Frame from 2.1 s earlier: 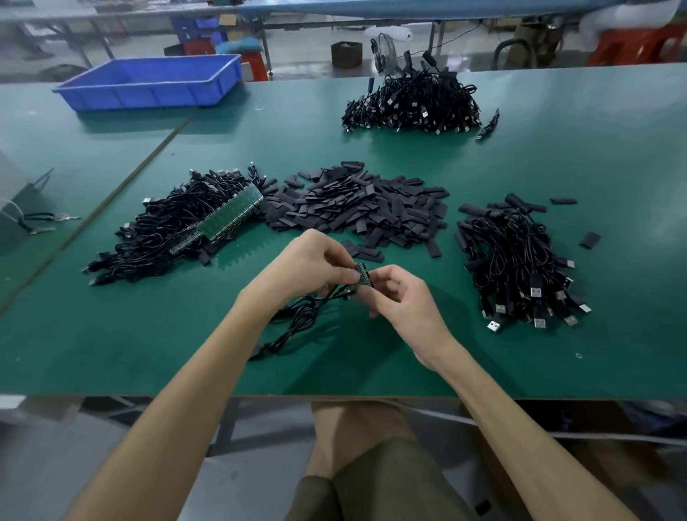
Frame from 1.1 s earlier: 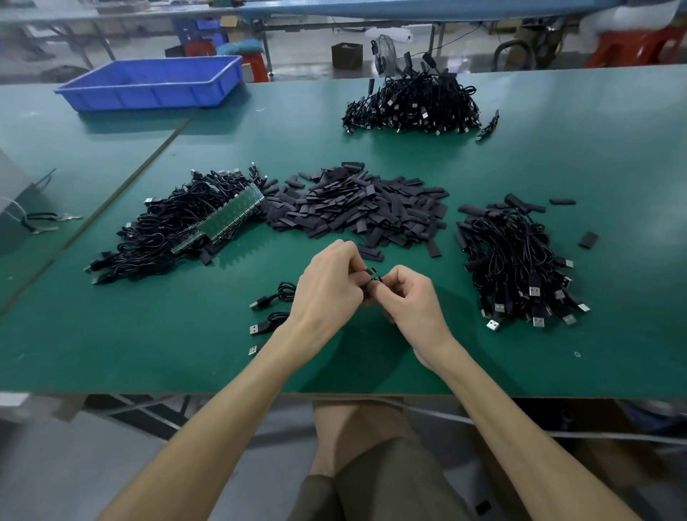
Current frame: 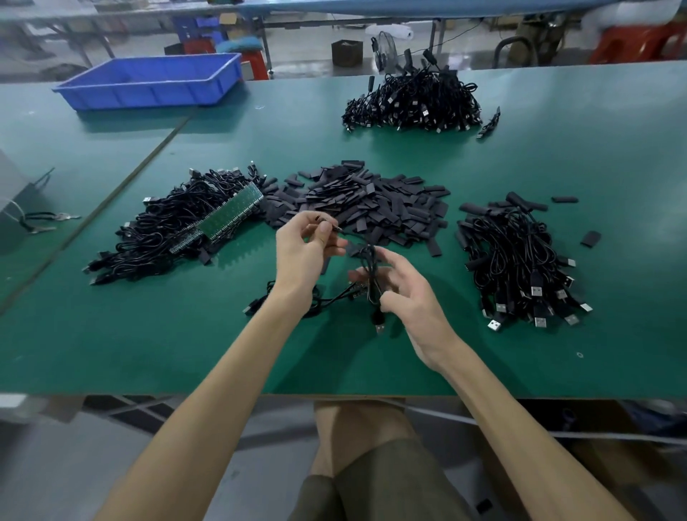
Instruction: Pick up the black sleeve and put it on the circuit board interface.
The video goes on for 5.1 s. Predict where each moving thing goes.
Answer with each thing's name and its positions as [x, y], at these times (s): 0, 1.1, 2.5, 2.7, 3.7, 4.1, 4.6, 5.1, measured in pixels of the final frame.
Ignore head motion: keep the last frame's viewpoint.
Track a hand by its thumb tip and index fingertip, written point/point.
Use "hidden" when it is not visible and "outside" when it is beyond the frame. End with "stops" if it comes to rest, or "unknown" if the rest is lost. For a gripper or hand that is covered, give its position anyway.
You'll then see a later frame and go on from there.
black USB cable with circuit board: [372, 285] [401, 325] [410, 350] [410, 350] [411, 356] stops
black USB cable with circuit board: [270, 292] [216, 285] stops
black USB cable with circuit board: [315, 304] [201, 333] stops
flat black sleeve: hidden [321, 265] [346, 264] [349, 265] [344, 268] [341, 272] [339, 277] [347, 281]
left hand: [323, 228]/[334, 229] [302, 261]/[306, 257] [334, 273]/[348, 257] [337, 273]/[347, 262] [334, 270]/[342, 263] [330, 273]/[343, 263] [325, 277]/[343, 271] [337, 282]/[350, 273]
right hand: [381, 303]/[367, 252] [389, 265]/[373, 275] [378, 276]/[371, 293] [377, 276]/[371, 294] [370, 283]/[370, 304] [368, 284]/[365, 304] stops

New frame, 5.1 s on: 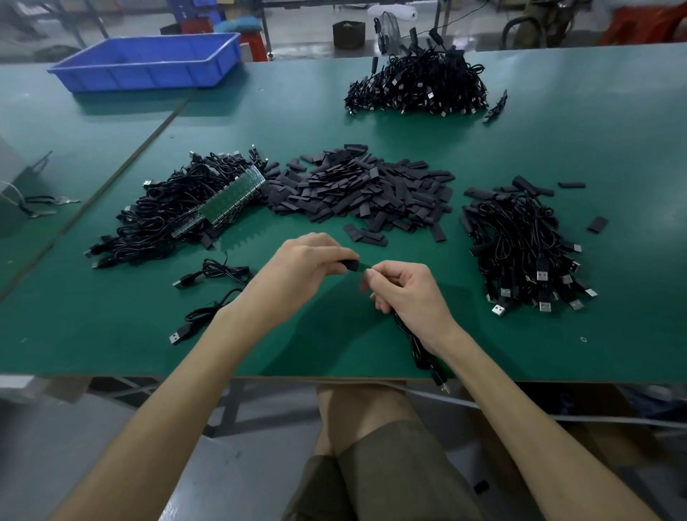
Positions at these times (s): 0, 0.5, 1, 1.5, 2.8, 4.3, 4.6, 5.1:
black USB cable with circuit board: [415, 342] [419, 342] [410, 338] [399, 334] stops
flat black sleeve: [350, 264] [349, 272] [348, 274] [329, 272] [347, 275] stops
left hand: [339, 265]/[353, 257] [331, 267]/[351, 267] [338, 270]/[345, 286] [337, 280]/[341, 281] [342, 281]/[354, 270] [331, 279]/[349, 267] [335, 277]/[352, 266] [340, 280]/[354, 270]

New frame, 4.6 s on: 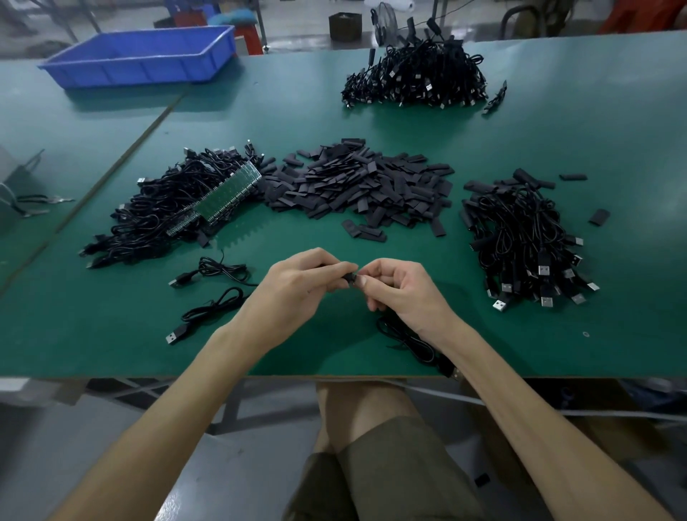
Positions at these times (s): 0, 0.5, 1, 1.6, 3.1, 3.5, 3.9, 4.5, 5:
flat black sleeve: [348, 277] [344, 279] [330, 278] [326, 273] [338, 285] [339, 286] stops
left hand: [333, 277]/[350, 265] [338, 279]/[352, 269] [336, 285]/[350, 274] [327, 279]/[338, 266] [335, 290]/[343, 276] [333, 288]/[342, 276] stops
right hand: [358, 278]/[357, 285] [356, 279]/[358, 286] [352, 285]/[357, 290] [353, 282]/[352, 283] [352, 286]/[352, 290] [351, 287]/[351, 293] [350, 289]/[352, 295] [349, 286]/[352, 296] [346, 289]/[352, 301]

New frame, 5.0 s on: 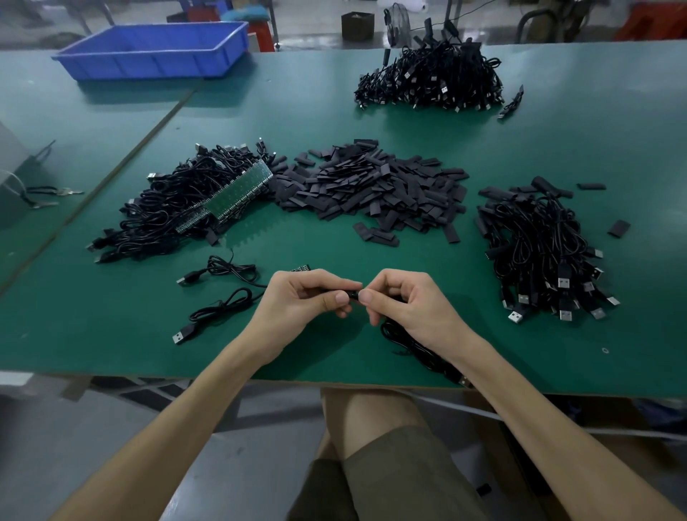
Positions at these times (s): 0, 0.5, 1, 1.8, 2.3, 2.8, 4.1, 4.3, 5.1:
left hand: [346, 297]/[354, 285] [346, 296]/[354, 290] [348, 298]/[354, 285] [349, 300]/[354, 292] [348, 302]/[351, 293] [347, 300]/[356, 284] [327, 294]/[351, 285] [336, 293]/[354, 286] [345, 298]/[355, 290]

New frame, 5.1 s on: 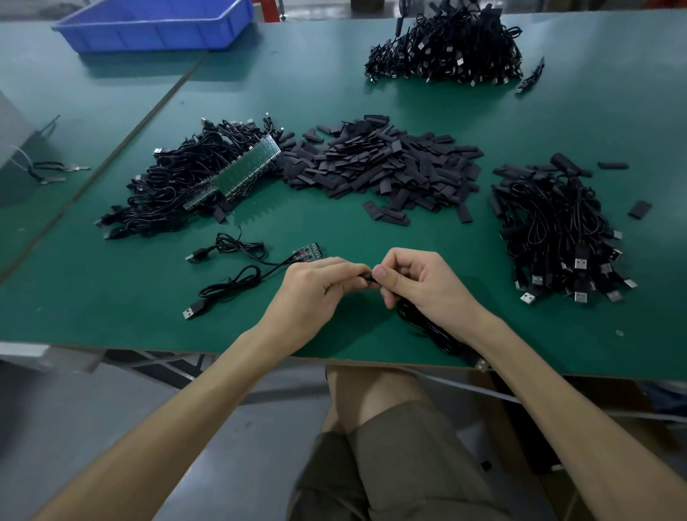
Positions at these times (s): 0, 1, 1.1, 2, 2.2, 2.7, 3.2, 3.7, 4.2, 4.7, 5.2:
black USB cable with circuit board: [425, 324] [423, 327] [423, 324] [421, 325] [421, 325] [422, 327] [421, 321] [421, 319] [427, 302] [444, 287] [584, 203]
flat black sleeve: [366, 276] [366, 279] [363, 274] [367, 275] [368, 277] [370, 279] [364, 276] [364, 265] [392, 232] [426, 234] [563, 144]
left hand: [355, 275]/[365, 267] [360, 283]/[371, 277] [361, 276]/[371, 268] [357, 275]/[367, 263] [358, 278]/[368, 263] [362, 281]/[372, 268] [349, 269]/[374, 265] [344, 258]/[363, 259] [367, 258]/[377, 266] [432, 250]/[428, 261] [574, 201]/[560, 207]
right hand: [373, 268]/[380, 284] [369, 268]/[379, 288] [373, 265]/[381, 284] [373, 273]/[378, 283] [373, 273]/[379, 286] [369, 276]/[379, 286] [377, 273]/[382, 281] [381, 265]/[385, 274] [406, 242]/[402, 252] [448, 216]/[421, 224] [423, 230]/[417, 229]

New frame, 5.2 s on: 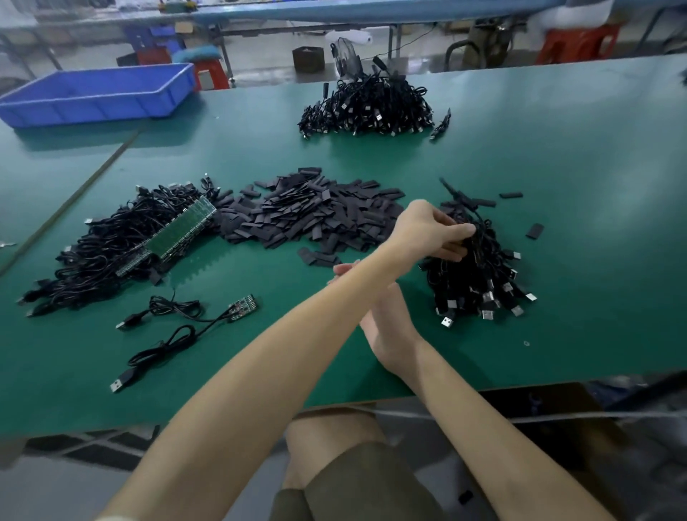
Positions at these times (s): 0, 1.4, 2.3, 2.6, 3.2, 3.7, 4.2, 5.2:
black USB cable with circuit board: [169, 307] [233, 318] [281, 324] [236, 315] [295, 289] [287, 283] [301, 290] [301, 294]
black USB cable with circuit board: [164, 349] [223, 333] [258, 358] [270, 357] [292, 307] [294, 309] [249, 321] [264, 318]
flat black sleeve: [449, 188] [435, 197] stops
left hand: [468, 233]/[459, 240] [297, 287]/[293, 282] [314, 291]/[310, 287] [313, 290]/[312, 288] [233, 272]/[235, 270] [276, 291]/[267, 293] [228, 298]/[238, 296] [316, 268]/[309, 263]
right hand: [345, 273]/[340, 272] [324, 288]/[322, 283] [319, 294]/[326, 301] [323, 294]/[329, 302] [368, 268]/[360, 267] [357, 269]/[349, 265] [366, 265]/[362, 263] [335, 275]/[343, 269]

